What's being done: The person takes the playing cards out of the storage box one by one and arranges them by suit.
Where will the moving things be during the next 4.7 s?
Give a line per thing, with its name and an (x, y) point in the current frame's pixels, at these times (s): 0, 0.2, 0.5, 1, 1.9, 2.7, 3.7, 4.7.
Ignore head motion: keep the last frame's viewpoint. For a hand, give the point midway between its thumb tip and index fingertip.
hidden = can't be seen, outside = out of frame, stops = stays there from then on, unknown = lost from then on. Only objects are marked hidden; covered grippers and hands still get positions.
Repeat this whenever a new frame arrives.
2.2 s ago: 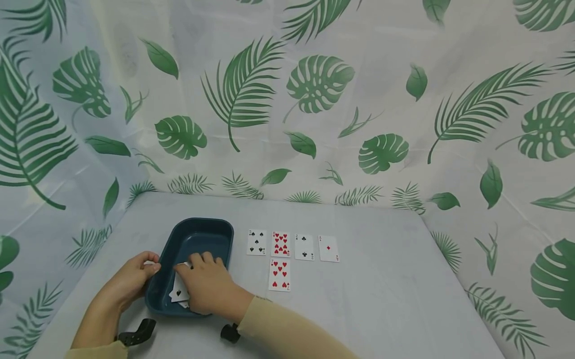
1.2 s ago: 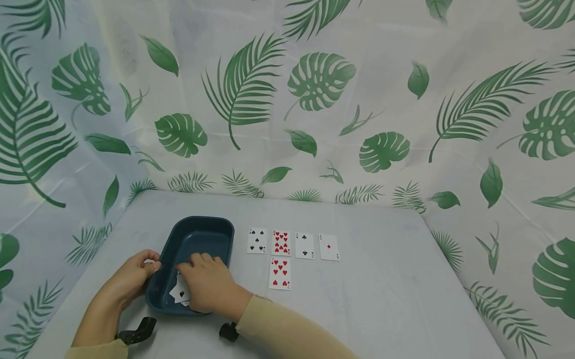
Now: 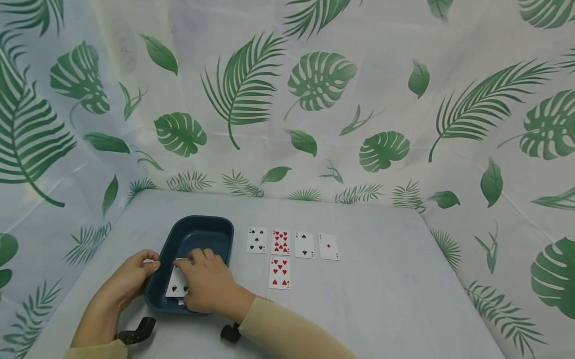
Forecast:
four of spades card: (180, 279) (179, 279) (178, 279) (179, 279) (193, 274) (230, 262) (252, 264) (253, 271)
right hand: (191, 278) (191, 278) (189, 278) (188, 278) (202, 271) (240, 259) (263, 260) (264, 264)

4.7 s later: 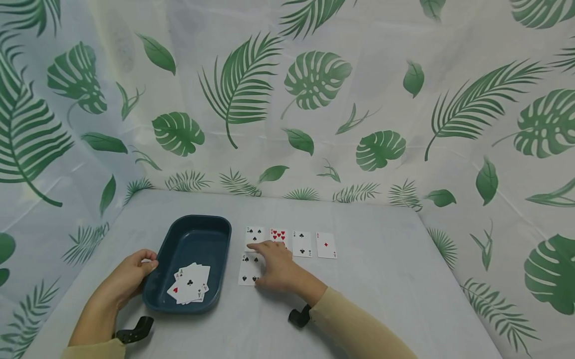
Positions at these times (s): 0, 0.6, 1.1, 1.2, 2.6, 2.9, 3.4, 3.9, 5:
right hand: (261, 263) (257, 254) (239, 259) (235, 260) (181, 282) (181, 284) (186, 288) (190, 286) (184, 282)

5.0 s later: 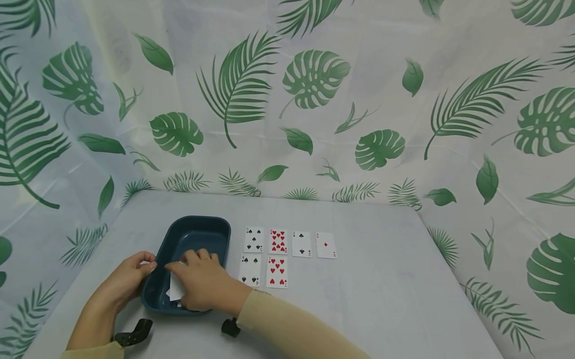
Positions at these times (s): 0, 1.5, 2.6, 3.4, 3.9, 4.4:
ace of clubs card: (179, 284) (193, 273) (235, 269) (263, 269) (280, 268) (292, 271)
right hand: (183, 283) (198, 271) (239, 268) (268, 266) (286, 264) (298, 267)

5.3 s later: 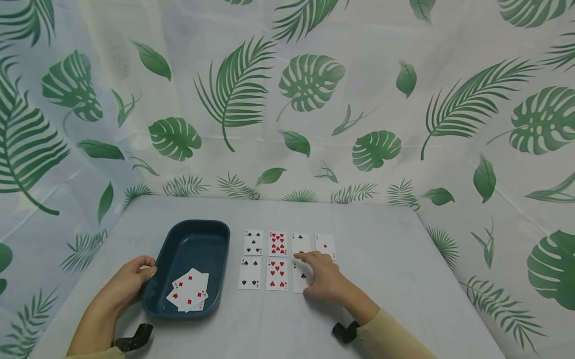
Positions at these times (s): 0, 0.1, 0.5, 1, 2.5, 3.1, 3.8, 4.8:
four of diamonds card: (190, 289) (190, 289) (190, 289) (190, 289) (190, 289) (190, 289) (190, 289) (182, 299)
right hand: (309, 272) (308, 271) (299, 269) (277, 275) (210, 285) (193, 286) (184, 291) (189, 292)

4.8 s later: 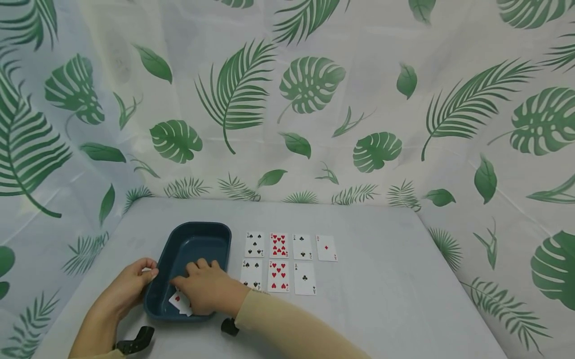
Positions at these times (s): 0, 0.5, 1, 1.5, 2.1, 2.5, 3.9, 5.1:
four of diamonds card: (184, 301) (183, 300) (178, 298) (178, 300) (178, 301) (176, 299) (187, 283) (243, 268)
right hand: (191, 294) (189, 296) (188, 292) (188, 297) (187, 298) (187, 295) (197, 280) (255, 268)

